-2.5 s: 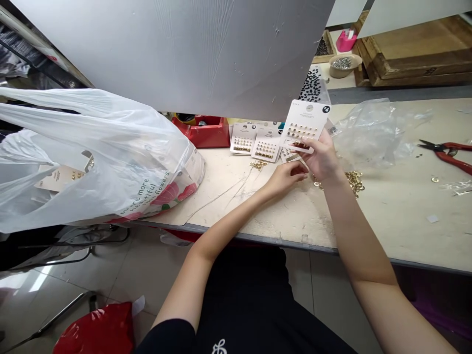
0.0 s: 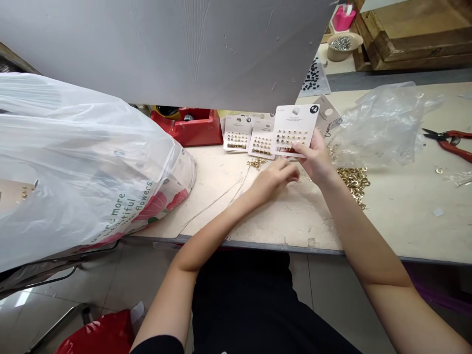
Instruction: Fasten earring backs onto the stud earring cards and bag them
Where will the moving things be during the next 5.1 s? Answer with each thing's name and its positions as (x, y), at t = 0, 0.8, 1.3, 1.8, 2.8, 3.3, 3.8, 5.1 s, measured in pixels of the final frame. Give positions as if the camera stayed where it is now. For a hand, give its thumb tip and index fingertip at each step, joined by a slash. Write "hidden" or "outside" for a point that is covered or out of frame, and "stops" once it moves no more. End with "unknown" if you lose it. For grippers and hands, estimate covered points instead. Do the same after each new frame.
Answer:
white card of gold stud earrings: (294, 130) (288, 133) (289, 135) (287, 131) (203, 173) (212, 179) (210, 181) hidden
left hand: (294, 174)/(293, 176) (263, 147)/(264, 147) (264, 148)/(264, 150) (272, 147)/(265, 149) (225, 186)/(218, 182) (233, 192)/(227, 187) (232, 193)/(227, 187) unknown
right hand: (289, 144)/(296, 127) (282, 144)/(293, 119) (281, 147)/(291, 121) (285, 151)/(283, 129) (262, 166)/(260, 169) (265, 166)/(263, 169) (270, 176)/(267, 179) (235, 194)/(236, 196)

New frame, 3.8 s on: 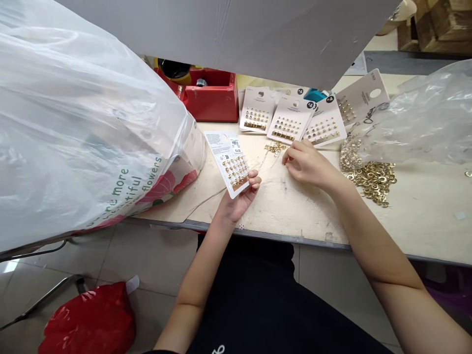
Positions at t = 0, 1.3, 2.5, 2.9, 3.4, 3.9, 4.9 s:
white card of gold stud earrings: (229, 162) hidden (259, 200) (260, 200) (261, 205) (260, 206) (263, 199)
right hand: (290, 163)/(286, 166) (260, 179)/(261, 182) (261, 180)/(262, 181) (265, 181)/(264, 183) (263, 185)/(263, 187) (261, 188)/(259, 188) (269, 182)/(266, 182)

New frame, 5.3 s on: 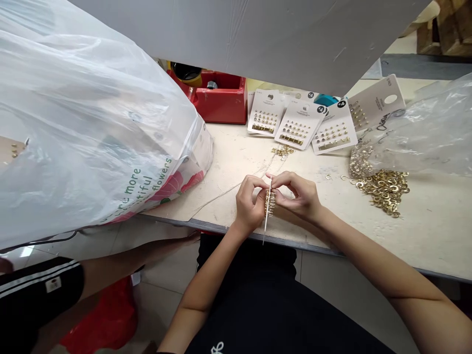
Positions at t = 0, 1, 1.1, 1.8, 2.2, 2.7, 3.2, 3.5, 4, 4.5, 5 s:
white card of gold stud earrings: (268, 206) (264, 209) (264, 210) (252, 197) (262, 204) (264, 207) (265, 208) (266, 208) (269, 209) (271, 210) (276, 209)
left hand: (267, 188)/(267, 190) (271, 186)/(267, 188) (272, 187)/(266, 188) (260, 185)/(254, 182) (272, 187)/(263, 186) (275, 189)/(264, 188) (278, 190)/(265, 188) (283, 189)/(263, 189) (278, 186)/(265, 186) (278, 188)/(267, 186) (281, 191)/(269, 186)
right hand: (273, 190)/(273, 192) (276, 189)/(279, 192) (277, 189)/(282, 191) (283, 175)/(284, 179) (276, 187)/(279, 186) (276, 186)/(279, 185) (277, 185)/(279, 183) (276, 186)/(278, 185) (277, 184)/(276, 186) (277, 188)/(277, 188) (279, 191)/(276, 188)

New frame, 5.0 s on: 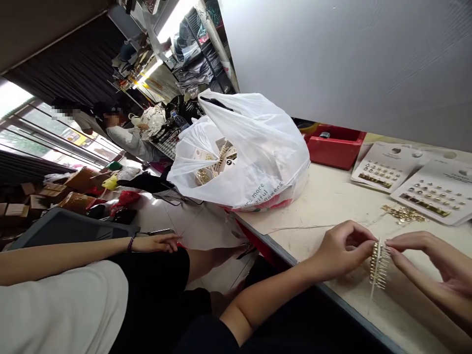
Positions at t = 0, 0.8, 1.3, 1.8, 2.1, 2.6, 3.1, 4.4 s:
white card of gold stud earrings: (376, 270) (372, 264) (380, 267) (382, 267) (396, 282) (364, 305) (344, 323) (340, 313)
left hand: (392, 253)/(370, 241) (392, 250)/(364, 241) (395, 250)/(366, 241) (390, 244)/(368, 241) (399, 246)/(382, 241) (394, 274)/(373, 267) (381, 309)/(346, 292) (373, 282)/(359, 272)
right hand: (388, 252)/(385, 247) (386, 246)/(380, 240) (384, 246)/(382, 244) (383, 244)/(386, 244) (401, 247)/(404, 247) (405, 274)/(410, 285) (380, 308)/(377, 309) (378, 277)/(386, 284)

